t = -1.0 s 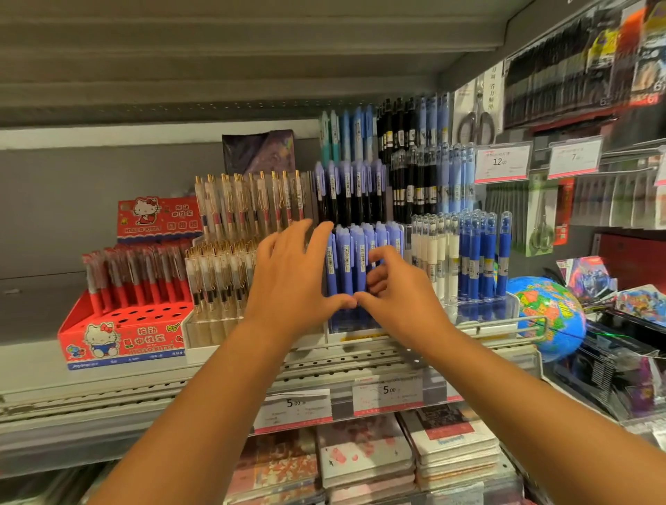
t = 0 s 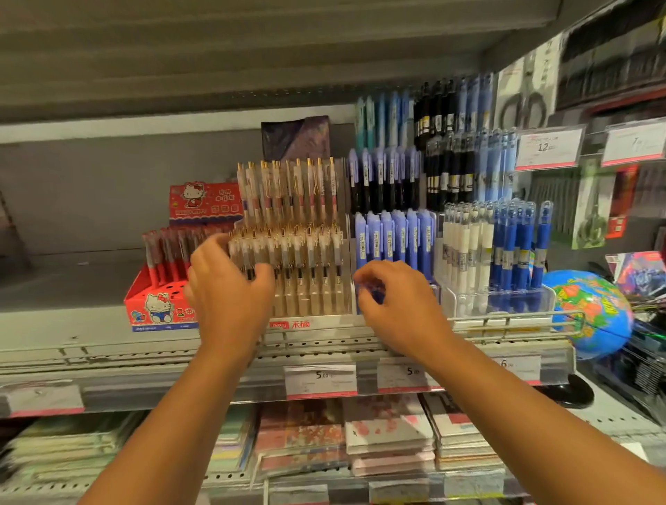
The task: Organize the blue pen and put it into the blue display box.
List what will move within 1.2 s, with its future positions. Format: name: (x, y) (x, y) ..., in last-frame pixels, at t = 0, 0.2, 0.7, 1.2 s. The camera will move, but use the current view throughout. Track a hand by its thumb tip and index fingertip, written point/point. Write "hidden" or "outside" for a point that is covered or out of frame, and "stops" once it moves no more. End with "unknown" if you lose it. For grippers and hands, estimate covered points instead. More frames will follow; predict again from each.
left hand: (260, 263)/(229, 239) (265, 294)/(236, 279) (224, 303)/(215, 307) (212, 300)/(198, 308)
right hand: (361, 284)/(350, 276) (349, 293)/(333, 280) (281, 298)/(274, 284) (292, 280)/(297, 254)

